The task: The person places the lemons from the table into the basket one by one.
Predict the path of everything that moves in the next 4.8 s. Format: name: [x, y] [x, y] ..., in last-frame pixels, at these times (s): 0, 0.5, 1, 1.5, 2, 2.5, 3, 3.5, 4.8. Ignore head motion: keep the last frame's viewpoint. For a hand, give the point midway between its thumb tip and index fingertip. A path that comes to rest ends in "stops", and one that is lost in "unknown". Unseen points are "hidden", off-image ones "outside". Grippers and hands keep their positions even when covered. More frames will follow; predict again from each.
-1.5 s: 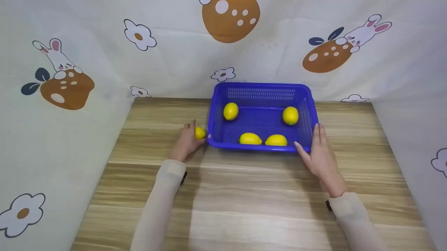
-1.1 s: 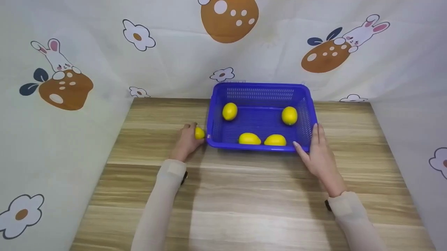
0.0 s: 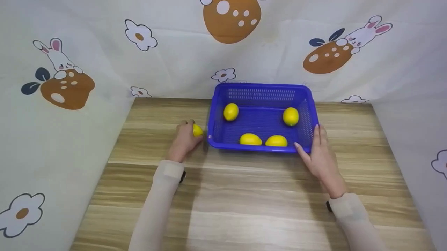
yellow lemon: [196, 130] [195, 128] [194, 128] [196, 124] [202, 121] [212, 117] [217, 113] [224, 107] [251, 99]
left hand: [195, 132] [194, 131] [194, 129] [197, 124] [203, 120] [212, 117] [217, 112] [224, 108] [250, 99]

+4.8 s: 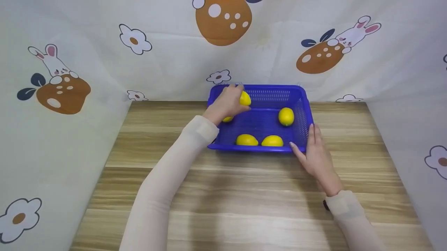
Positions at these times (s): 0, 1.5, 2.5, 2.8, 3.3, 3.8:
yellow lemon: [243, 99] [263, 119] stops
left hand: [244, 100] [254, 96] [245, 105] [242, 109] [236, 116] [232, 125]

